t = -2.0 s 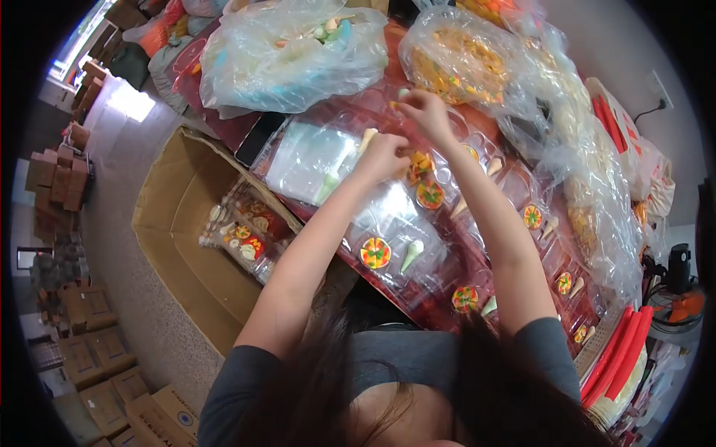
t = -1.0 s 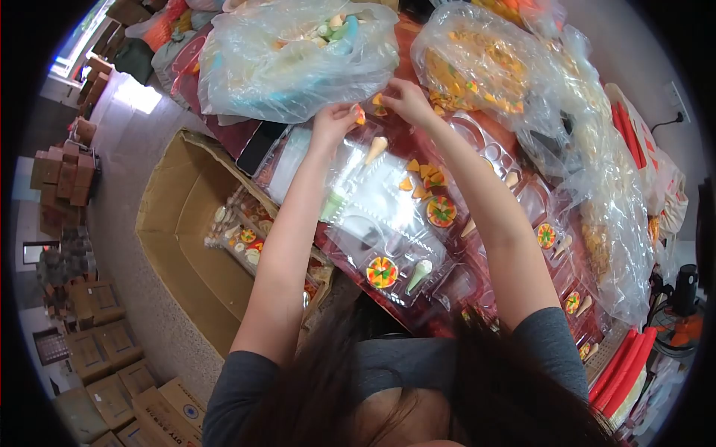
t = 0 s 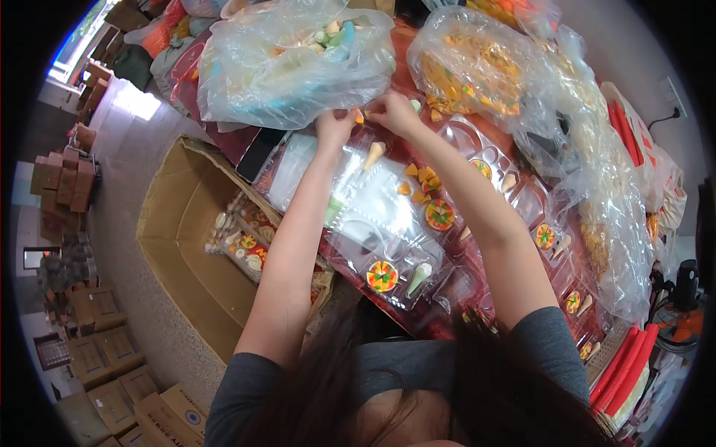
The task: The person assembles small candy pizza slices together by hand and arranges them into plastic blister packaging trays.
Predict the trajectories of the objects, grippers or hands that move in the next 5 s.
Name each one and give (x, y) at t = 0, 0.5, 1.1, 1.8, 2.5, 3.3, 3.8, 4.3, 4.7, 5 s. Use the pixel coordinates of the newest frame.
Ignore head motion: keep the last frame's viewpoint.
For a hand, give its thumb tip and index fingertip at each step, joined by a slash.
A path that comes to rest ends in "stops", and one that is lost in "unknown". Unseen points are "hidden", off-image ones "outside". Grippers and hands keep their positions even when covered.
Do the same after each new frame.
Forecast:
left hand: (353, 115)/(351, 109) (353, 109)/(350, 105) (359, 112)/(356, 108) (361, 120)/(360, 111) (366, 118)/(365, 112) (370, 127)/(370, 119) (416, 178)/(417, 172) (407, 158)/(406, 151) (358, 178)/(359, 169) (392, 196)/(394, 187)
right hand: (376, 117)/(376, 113) (377, 101)/(374, 95) (372, 104)/(371, 101) (377, 101)/(378, 98) (390, 110)/(384, 106) (475, 162)/(473, 150) (439, 176)/(436, 169) (416, 141)/(413, 139) (387, 104)/(384, 99) (388, 107)/(386, 102)

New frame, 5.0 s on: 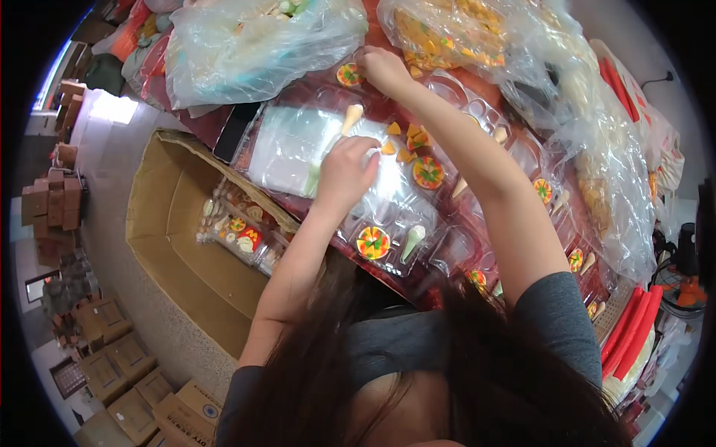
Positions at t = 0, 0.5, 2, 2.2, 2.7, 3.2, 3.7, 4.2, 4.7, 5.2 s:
orange candy pizza slice: hidden hidden hidden hidden hidden hidden hidden hidden (402, 101) (316, 104)
left hand: (374, 157)/(375, 147) (407, 164)/(405, 158) (302, 121)/(304, 115) (305, 119)/(308, 112) (305, 116)/(306, 109) (297, 121)/(296, 121) (302, 126)/(302, 122) (376, 135)/(382, 126) (382, 127)/(384, 121) (306, 116)/(309, 109)
right hand: (364, 67)/(361, 62) (430, 140)/(431, 133) (327, 110)/(325, 108) (320, 112)/(318, 110) (323, 120)/(328, 120) (327, 125)/(332, 122) (329, 129)/(330, 122) (424, 132)/(417, 124) (408, 111)/(401, 99) (323, 111)/(322, 104)

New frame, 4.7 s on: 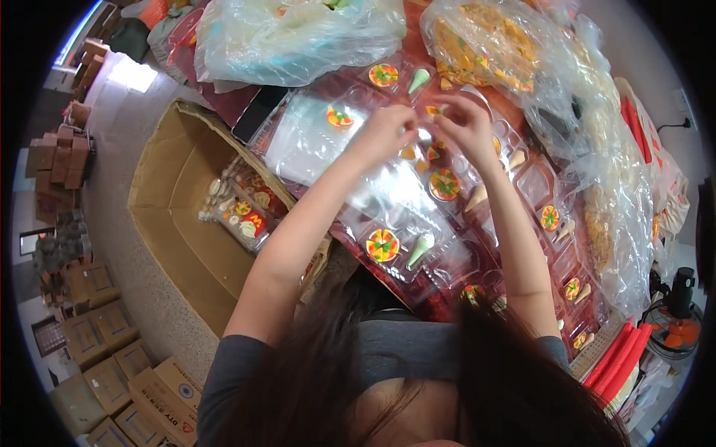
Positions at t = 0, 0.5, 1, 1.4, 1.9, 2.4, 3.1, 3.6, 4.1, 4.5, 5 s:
orange candy pizza slice: (433, 111) (346, 99) (343, 107) hidden hidden hidden hidden hidden hidden hidden hidden
left hand: (409, 133)/(411, 127) (334, 110)/(338, 103) (329, 111)/(333, 105) (328, 108)/(334, 105) (325, 112)/(332, 103) (299, 147)/(302, 135) (302, 158)/(303, 147) (338, 134)/(340, 126) (348, 134)/(345, 135) (347, 135)/(344, 136) (348, 129)/(351, 120)
right hand: (437, 121)/(432, 108) (352, 107)/(352, 100) (350, 109)/(350, 108) (384, 113)/(382, 108) (443, 136)/(444, 133) (358, 111)/(353, 110) (361, 111)/(358, 109) (360, 112)/(355, 109) (363, 116)/(360, 114) (362, 116)/(361, 114) (377, 106)/(379, 104)

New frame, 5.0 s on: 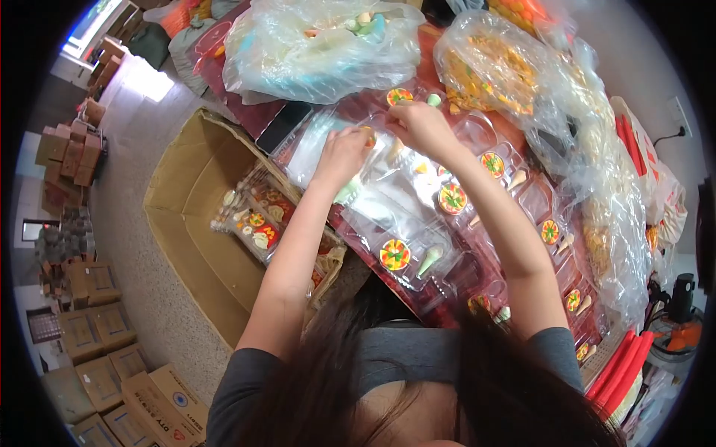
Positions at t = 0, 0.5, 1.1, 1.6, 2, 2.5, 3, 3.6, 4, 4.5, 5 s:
handful of candy pizza slices: hidden hidden hidden hidden hidden hidden hidden hidden hidden (418, 146) (349, 215)
left hand: (367, 146)/(370, 138) (366, 145)/(371, 135) (421, 176)/(437, 165) (498, 220)/(512, 206) (548, 272)/(561, 258) (527, 274)/(545, 261) (468, 200)/(481, 183) (508, 73)/(506, 70) (503, 74)/(501, 71) (426, 132)/(439, 133) (351, 205)/(364, 200)
right hand: (395, 126)/(397, 124) (501, 441)/(517, 443) outside outside outside outside (492, 443)/(487, 440) (551, 374)/(545, 366) (556, 368)/(553, 360) (500, 233)/(495, 225) (366, 205)/(363, 198)

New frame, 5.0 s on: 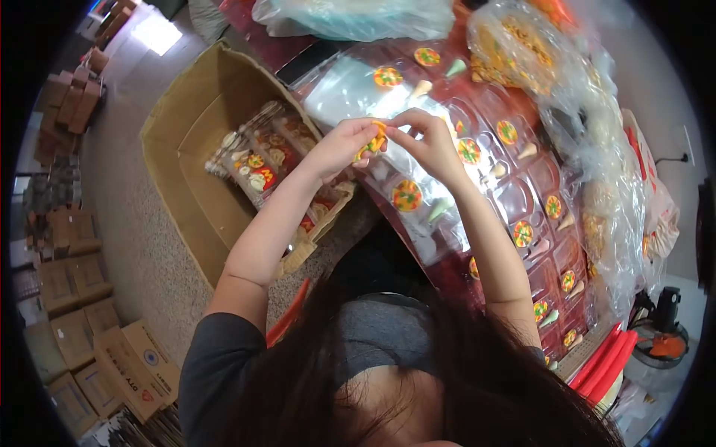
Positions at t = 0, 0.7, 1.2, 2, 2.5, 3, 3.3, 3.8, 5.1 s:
handful of candy pizza slices: (373, 141) (311, 112) (326, 114) (317, 114) (322, 115) (319, 114) (311, 115) (301, 112) (314, 102)
left hand: (378, 130)/(389, 129) (306, 105)/(311, 107) (321, 107)/(327, 110) (315, 109)/(321, 101) (321, 114)/(322, 103) (319, 112)/(319, 102) (314, 111)/(315, 102) (305, 108)/(308, 102) (324, 102)/(323, 98)
right hand: (394, 131)/(391, 126) (346, 115)/(346, 112) (347, 109)/(347, 107) (351, 105)/(355, 104) (353, 104)/(360, 103) (344, 108)/(345, 103) (335, 106)/(331, 103) (336, 104)/(331, 102) (341, 111)/(341, 108)

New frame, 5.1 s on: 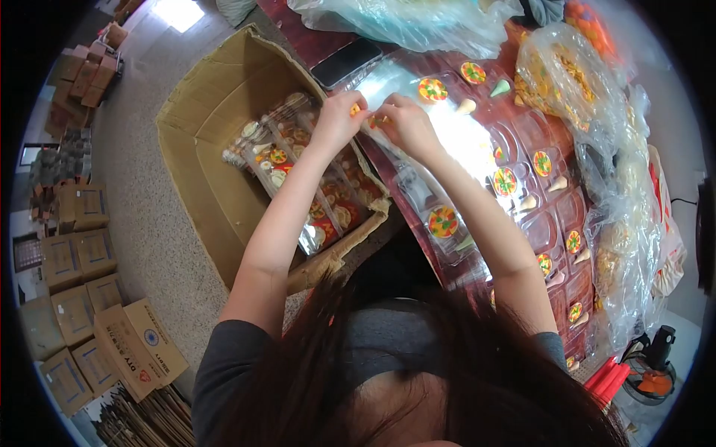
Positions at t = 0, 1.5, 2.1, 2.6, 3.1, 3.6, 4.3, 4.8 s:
handful of candy pizza slices: (355, 110) (343, 118) (344, 122) (344, 125) hidden hidden (473, 189) hidden
left hand: (365, 111)/(364, 106) (343, 121)/(348, 112) (352, 123)/(357, 118) (338, 128)/(349, 108) (359, 131)/(362, 128) (372, 128)/(369, 121) (491, 192)/(485, 192) (481, 216)/(480, 218)
right hand: (383, 123)/(383, 120) (379, 130)/(377, 128) (382, 129)/(378, 125) (387, 130)/(385, 128) (390, 141)/(392, 137) (420, 165)/(427, 146) (649, 307)/(651, 305) (633, 288)/(633, 281)

